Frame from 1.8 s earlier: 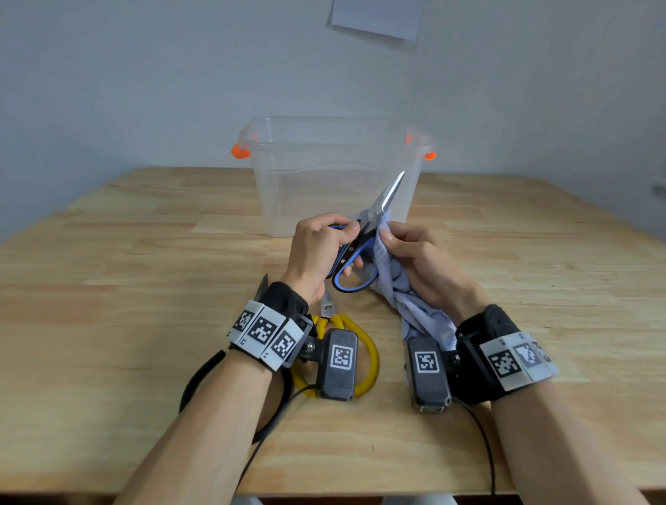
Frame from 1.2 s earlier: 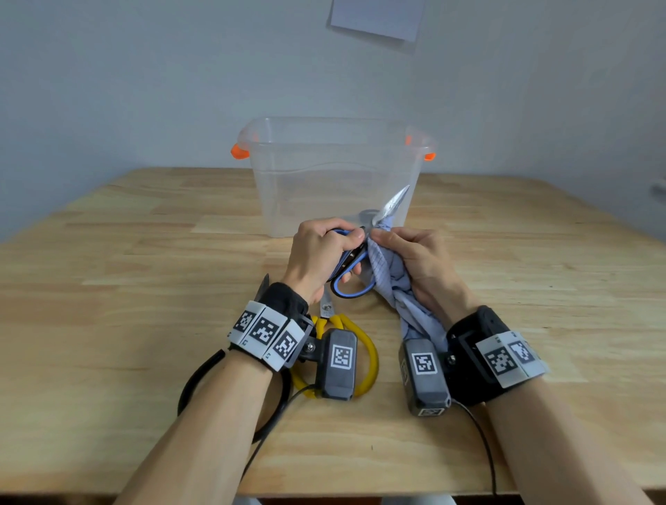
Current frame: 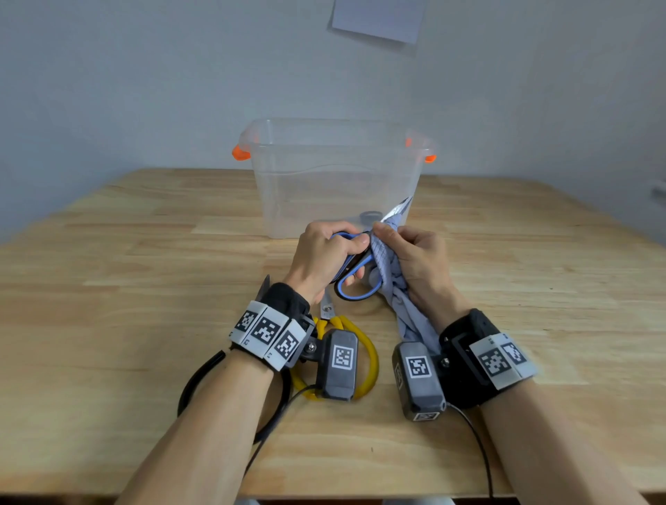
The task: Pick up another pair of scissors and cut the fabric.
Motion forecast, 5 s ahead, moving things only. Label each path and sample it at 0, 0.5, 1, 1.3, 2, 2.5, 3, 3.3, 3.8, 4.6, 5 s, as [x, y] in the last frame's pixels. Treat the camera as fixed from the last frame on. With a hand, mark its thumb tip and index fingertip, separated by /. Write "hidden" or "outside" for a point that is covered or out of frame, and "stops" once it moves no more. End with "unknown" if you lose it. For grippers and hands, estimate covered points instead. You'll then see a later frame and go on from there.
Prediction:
light blue-grey fabric: [398, 283] [397, 282] [395, 285] [396, 284] [395, 287] [401, 288] [397, 288] [401, 288] [404, 288] [403, 290] [408, 292]
left hand: [366, 239]/[368, 249] [366, 241]/[368, 251] [361, 240]/[362, 250] [365, 243]/[365, 253] [359, 242]/[361, 250] [368, 246]/[367, 256] [361, 243]/[362, 251] [367, 244]/[364, 254] [365, 248]/[362, 258] [369, 248]/[365, 259] [368, 253]/[366, 260]
right hand: [378, 223]/[377, 249] [381, 218]/[380, 249] [368, 223]/[365, 255] [376, 219]/[382, 258] [368, 222]/[368, 254] [392, 220]/[381, 243] [382, 220]/[373, 247] [388, 213]/[380, 247] [402, 217]/[387, 240] [396, 215]/[386, 245] [410, 221]/[397, 239]

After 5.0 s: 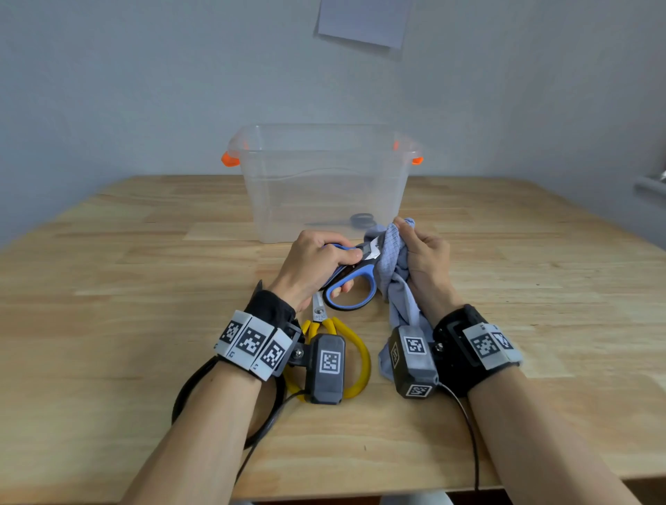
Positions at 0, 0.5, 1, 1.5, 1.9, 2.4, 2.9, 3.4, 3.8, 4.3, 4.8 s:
blue and black handled scissors: [362, 260] [359, 260] [349, 247] [352, 243] [353, 246] [352, 246] [350, 250] [351, 242] [349, 243] [351, 249] [353, 249]
left hand: [358, 255]/[356, 262] [355, 254]/[354, 260] [345, 238]/[348, 247] [346, 236]/[347, 242] [348, 238]/[349, 244] [349, 238]/[350, 242] [348, 238]/[344, 251] [341, 234]/[343, 243] [342, 234]/[344, 242] [347, 239]/[346, 249] [348, 241]/[348, 251]
right hand: [398, 223]/[386, 241] [409, 219]/[405, 244] [380, 236]/[375, 244] [369, 245]/[366, 266] [375, 247]/[348, 256] [362, 242]/[352, 251] [363, 233]/[356, 251] [379, 219]/[367, 245] [366, 242]/[352, 246] [357, 239]/[354, 253] [370, 228]/[370, 251]

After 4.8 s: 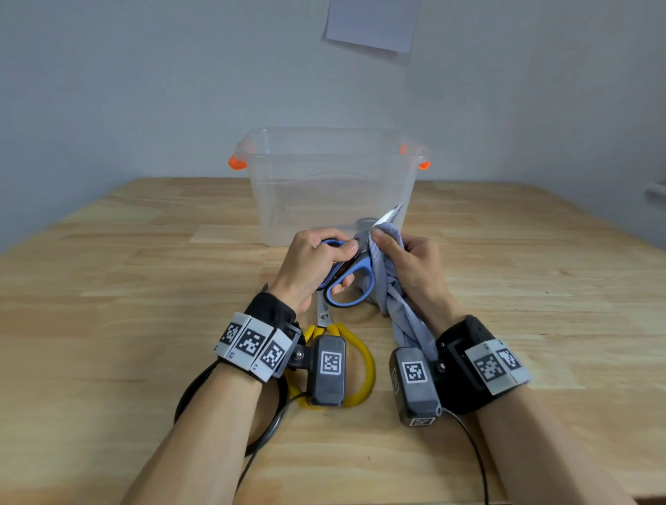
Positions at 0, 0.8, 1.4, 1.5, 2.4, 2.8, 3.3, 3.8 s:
right hand: [376, 233]/[375, 257] [365, 240]/[356, 252] [378, 233]/[367, 247] [384, 230]/[374, 247] [367, 242]/[360, 252] [372, 237]/[364, 247] [378, 232]/[368, 243] [393, 229]/[384, 240]

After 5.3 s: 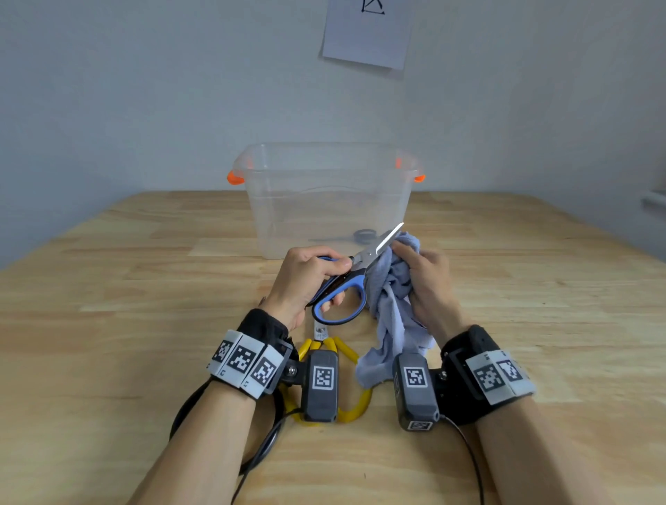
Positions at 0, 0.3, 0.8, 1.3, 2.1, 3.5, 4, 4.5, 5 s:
blue and black handled scissors: [354, 271] [353, 270] [350, 267] [354, 267] [357, 273] [345, 249] [343, 251] [348, 256] [354, 266]
left hand: [348, 263]/[348, 271] [347, 261]/[347, 269] [344, 259]/[346, 267] [348, 262]/[348, 272] [354, 266]/[350, 276] [336, 241]/[341, 245] [339, 247]/[342, 249] [341, 250]/[346, 258] [349, 261]/[349, 261]
right hand: [391, 245]/[383, 254] [373, 258]/[380, 257] [387, 245]/[368, 251] [376, 247]/[372, 258] [386, 245]/[380, 252] [370, 252]/[361, 270] [360, 268]/[350, 271] [373, 253]/[357, 260] [384, 240]/[377, 251]

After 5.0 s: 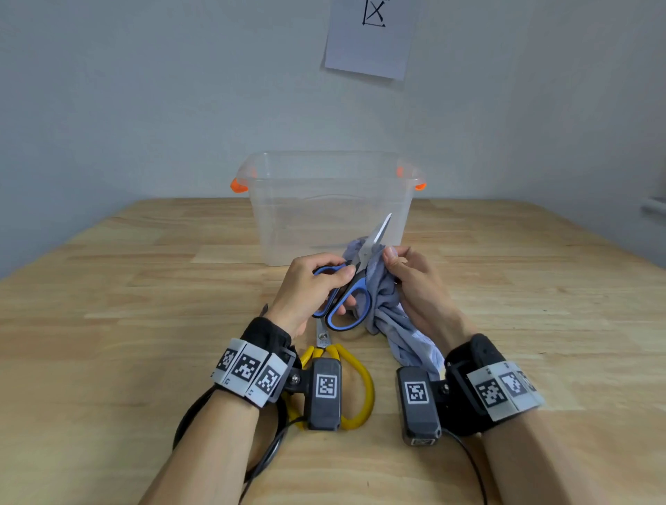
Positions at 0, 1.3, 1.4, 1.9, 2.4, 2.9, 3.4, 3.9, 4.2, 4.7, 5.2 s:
blue and black handled scissors: [356, 274] [364, 291] [366, 293] [357, 284] [364, 293] [343, 258] [341, 258] [339, 262] [342, 261] [342, 269] [351, 263]
light blue-grey fabric: [392, 315] [396, 309] [398, 308] [389, 310] [400, 306] [392, 314] [387, 322] [386, 320] [390, 320] [404, 319] [400, 301]
left hand: [351, 268]/[351, 268] [363, 289]/[365, 281] [364, 291]/[365, 284] [356, 280]/[355, 273] [360, 287]/[363, 288] [336, 254]/[339, 256] [339, 263]/[338, 261] [351, 264]/[328, 253] [364, 261]/[319, 285] [372, 264]/[318, 289] [385, 263]/[316, 276]
right hand: [386, 248]/[379, 259] [393, 249]/[426, 256] [400, 248]/[433, 257] [373, 253]/[400, 256] [411, 246]/[435, 262] [376, 252]/[366, 266] [357, 281]/[348, 283] [365, 274]/[361, 285] [368, 265]/[357, 282] [388, 280]/[398, 287] [389, 245]/[389, 256]

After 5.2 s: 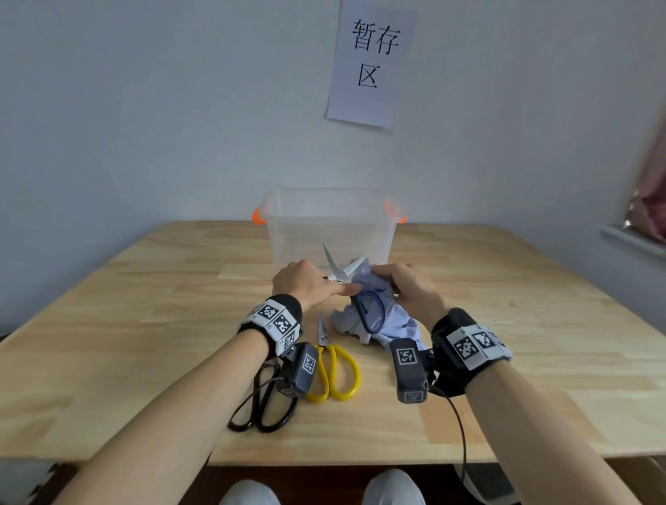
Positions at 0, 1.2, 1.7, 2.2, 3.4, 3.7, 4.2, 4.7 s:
blue and black handled scissors: [344, 284] [355, 295] [357, 299] [358, 301] [353, 299] [352, 298] [356, 300] [355, 305]
light blue-grey fabric: [379, 311] [378, 323] [372, 326] stops
left hand: [368, 285]/[320, 293] [374, 300]/[330, 299] [377, 305]/[333, 306] [379, 304]/[335, 306] [373, 305]/[328, 306] [372, 307]/[327, 307] [377, 309]/[330, 306] [376, 313]/[332, 311]
right hand: [372, 271]/[372, 279] [359, 281]/[367, 291] [360, 286]/[360, 299] [362, 282]/[364, 296] [361, 287]/[362, 296] [358, 289]/[362, 296] [360, 289]/[358, 307] [359, 287]/[359, 309]

